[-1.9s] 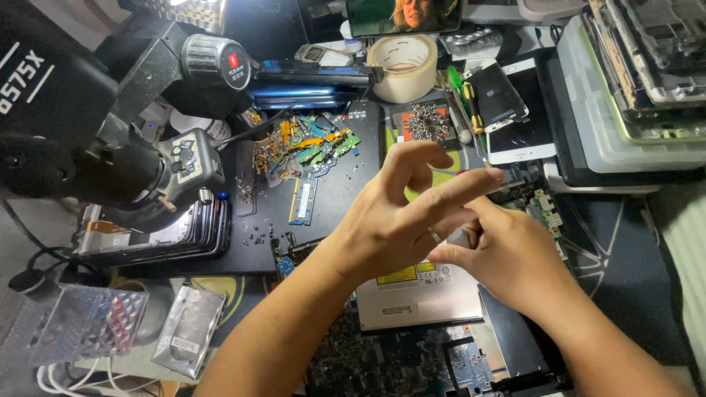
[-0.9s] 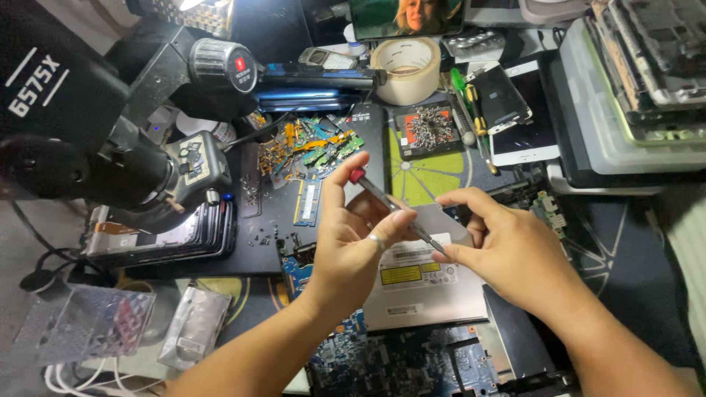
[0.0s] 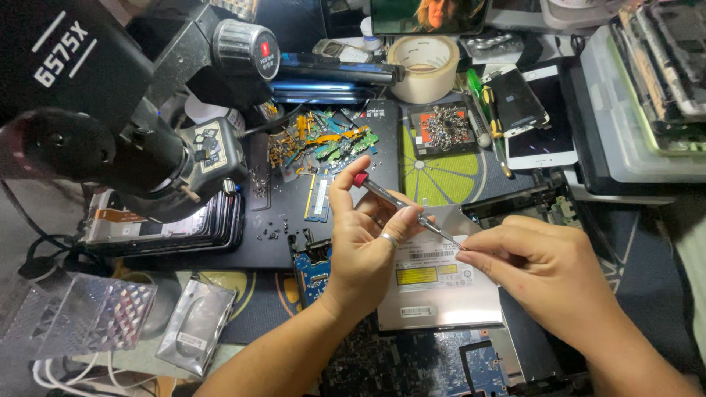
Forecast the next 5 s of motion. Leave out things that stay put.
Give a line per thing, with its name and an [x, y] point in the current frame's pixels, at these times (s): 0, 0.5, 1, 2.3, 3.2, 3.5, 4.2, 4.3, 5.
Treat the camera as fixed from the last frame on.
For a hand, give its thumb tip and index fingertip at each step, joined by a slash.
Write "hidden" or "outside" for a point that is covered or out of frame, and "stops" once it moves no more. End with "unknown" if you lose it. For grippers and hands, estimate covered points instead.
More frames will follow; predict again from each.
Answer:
precision screwdriver with red cap: [405, 208] [412, 214] [417, 216] [365, 202] [362, 210] [356, 219] [366, 213] [362, 215] [354, 220]
slim laptop optical drive: [437, 272] [437, 272] [437, 272] [453, 200] [455, 202] [454, 196] [450, 202] [447, 195] [446, 202]
metal drive cover with yellow label: [437, 270] [437, 270] [437, 270] [453, 197] [455, 199] [456, 195] [513, 229] [554, 258] [605, 292]
left hand: [407, 213]/[365, 162] [418, 217]/[381, 162] [423, 220]/[387, 164] [391, 206]/[388, 166] [398, 218]/[404, 186] [378, 228]/[393, 178] [393, 210]/[409, 198] [389, 209]/[405, 199] [381, 211]/[403, 199]
right hand: [469, 262]/[469, 247] [444, 173]/[455, 168] [472, 159]/[484, 166] [501, 183]/[506, 152] [501, 183]/[500, 149] [513, 175]/[506, 151] [556, 173]/[530, 168] [559, 174]/[530, 177] [547, 186]/[520, 191]

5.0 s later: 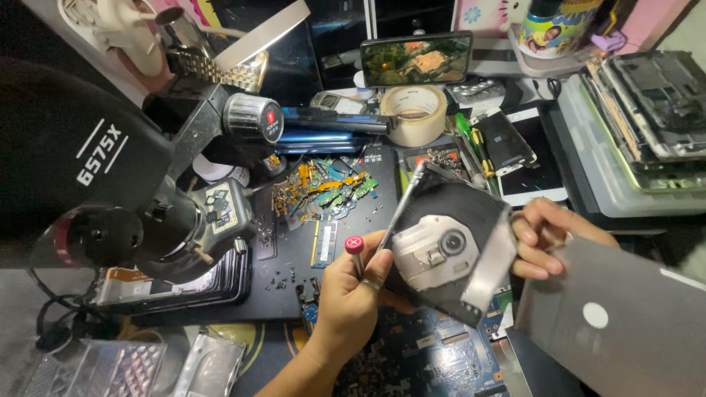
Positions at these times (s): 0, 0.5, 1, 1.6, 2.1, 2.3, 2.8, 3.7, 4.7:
slim laptop optical drive: [447, 243] [469, 279] [476, 273] [472, 272] [469, 274] [472, 280] [473, 256] [456, 262] [466, 263]
metal drive cover with yellow label: [612, 325] [614, 344] [622, 342] [625, 349] [619, 342] [627, 341] [626, 332] [601, 339] [606, 337]
left hand: [385, 252]/[405, 237] [394, 252]/[406, 236] [392, 255]/[405, 236] [390, 254]/[403, 234] [389, 252]/[401, 231] [393, 247]/[393, 222] [408, 259]/[410, 244] [395, 267]/[394, 253] [406, 268]/[404, 244]
right hand: [543, 217]/[517, 223] [525, 256]/[509, 264] [538, 255]/[512, 239] [531, 255]/[502, 239] [527, 256]/[502, 238] [526, 260]/[516, 256] [536, 240]/[516, 231] [505, 252]/[485, 232] [517, 237]/[505, 248]

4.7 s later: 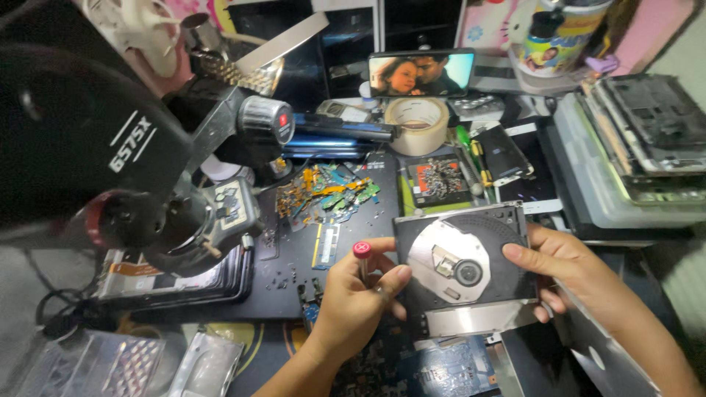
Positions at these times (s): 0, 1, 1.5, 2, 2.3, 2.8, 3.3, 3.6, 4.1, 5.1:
precision screwdriver with red cap: [363, 268] [362, 307] [362, 286] [354, 249] [358, 254] [385, 260] [383, 261] [383, 323] [351, 256] [340, 250]
slim laptop optical drive: [463, 270] [474, 276] [460, 258] [434, 246] [443, 245] [475, 239] [476, 240] [501, 258] [451, 286] [449, 270]
metal drive cover with yellow label: [598, 347] [579, 362] [544, 355] [515, 350] [517, 349] [537, 336] [537, 337] [553, 347] [615, 370] [638, 387]
left hand: [405, 273]/[403, 250] [402, 296]/[400, 276] [375, 273]/[386, 253] [374, 245]/[374, 232] [381, 247]/[379, 233] [394, 255]/[396, 235] [389, 256]/[396, 236] [407, 280]/[402, 256] [392, 264]/[394, 249] [385, 257]/[387, 236]
right hand: [512, 248]/[501, 258] [513, 278]/[493, 260] [508, 272]/[496, 252] [484, 258]/[472, 241] [488, 255]/[475, 236] [509, 244]/[497, 224] [509, 245]/[497, 223] [534, 251]/[523, 234] [528, 225]/[511, 253] [518, 243]/[517, 259]

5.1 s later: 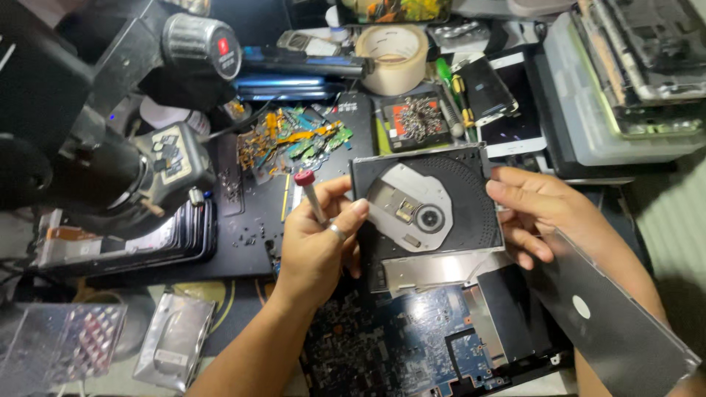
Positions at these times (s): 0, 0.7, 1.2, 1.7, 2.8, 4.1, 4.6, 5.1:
precision screwdriver with red cap: [313, 202] [338, 203] [335, 206] [340, 207] [441, 283] [451, 316] [423, 332] [425, 334]
slim laptop optical drive: [427, 217] [452, 205] [445, 208] [446, 208] [449, 249] [447, 255] stops
metal drive cover with yellow label: [601, 318] [604, 299] [599, 302] [574, 294] [561, 312] [563, 320] [558, 317] [554, 319]
left hand: [361, 207]/[363, 185] [377, 207]/[385, 182] [375, 212]/[380, 184] [379, 213]/[382, 188] [436, 319]/[438, 296] [445, 346]/[442, 322] [409, 359]/[409, 352] [419, 366]/[410, 350]
right hand: [498, 187]/[496, 203] [523, 171]/[512, 187] [513, 176]/[498, 193] [498, 196]/[485, 190] [485, 221]/[476, 206] stops

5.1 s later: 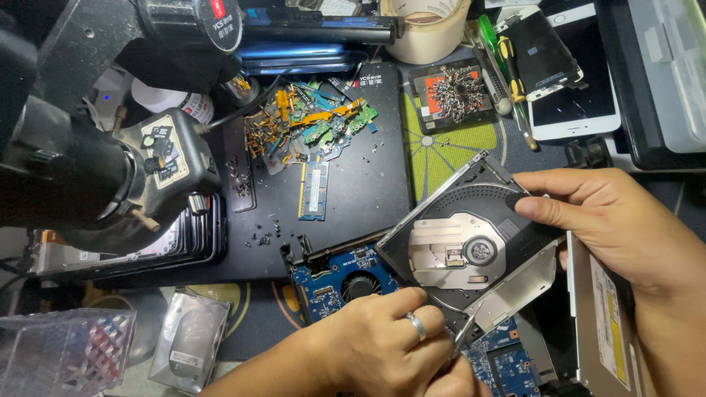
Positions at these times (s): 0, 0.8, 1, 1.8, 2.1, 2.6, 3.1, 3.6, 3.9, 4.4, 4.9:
precision screwdriver with red cap: [459, 340] [466, 298] [447, 317] [458, 297] [406, 299] [379, 268] [374, 260] [366, 257] [353, 252] [346, 247] [334, 244]
slim laptop optical drive: [474, 247] [473, 239] [471, 241] [471, 237] [469, 248] [468, 249] [465, 250] [468, 260] [460, 269] [463, 272] [458, 222]
metal drive cover with yellow label: [602, 320] [599, 320] [595, 319] [592, 319] [594, 302] [625, 304] [603, 301] [641, 317] [601, 338] [616, 353] [555, 318]
left hand: [451, 374]/[443, 358] [475, 349]/[460, 307] [487, 364]/[461, 322] [477, 349]/[442, 310] [451, 291]/[417, 284] [396, 255]/[398, 237] [397, 239]/[393, 232] [399, 234]/[380, 234] [392, 235]/[373, 237] [387, 238]/[364, 236] [380, 218]/[351, 233]
right hand: [527, 206]/[509, 187] [519, 204]/[506, 184] [521, 203]/[507, 181] [521, 206]/[503, 187] [523, 216]/[500, 193] [532, 211]/[504, 186] [524, 201]/[500, 188] [536, 234]/[511, 203] [528, 275]/[502, 225] [543, 289]/[496, 236] [526, 223]/[516, 205]

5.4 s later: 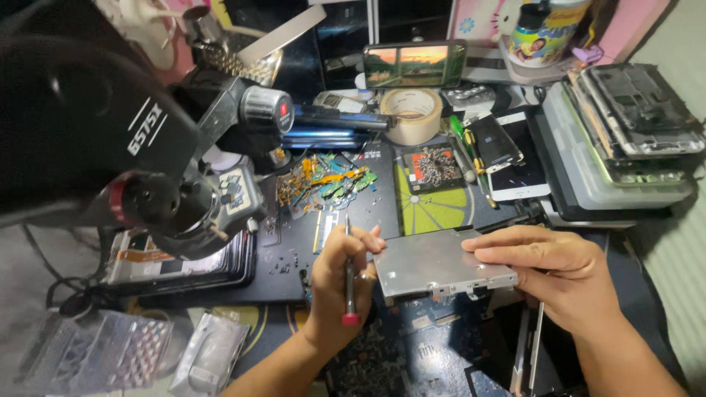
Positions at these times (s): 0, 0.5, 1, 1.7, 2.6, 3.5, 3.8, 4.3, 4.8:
precision screwdriver with red cap: [350, 273] [348, 275] [343, 279] [337, 272] [360, 267] [364, 281] [367, 282] [426, 336] [429, 339]
slim laptop optical drive: [443, 265] [454, 256] [463, 245] [455, 251] [444, 274] stops
metal drive cover with yellow label: [527, 347] [531, 344] [533, 340] [589, 349] [538, 269] [517, 234] [486, 201] [460, 189] [458, 191]
left hand: [373, 260]/[362, 262] [379, 257]/[361, 260] [391, 265]/[361, 264] [381, 250]/[361, 254] [391, 249]/[373, 249] [375, 260]/[374, 256] [382, 258]/[376, 253] [428, 350]/[429, 334] [431, 365]/[425, 346]
right hand: [508, 280]/[486, 252] [507, 267]/[493, 243] [509, 246]/[521, 243] [513, 234]/[504, 226] [558, 212]/[554, 201] [551, 184]/[548, 174] [540, 195]/[524, 181] [519, 210]/[500, 173] [518, 212]/[500, 178]

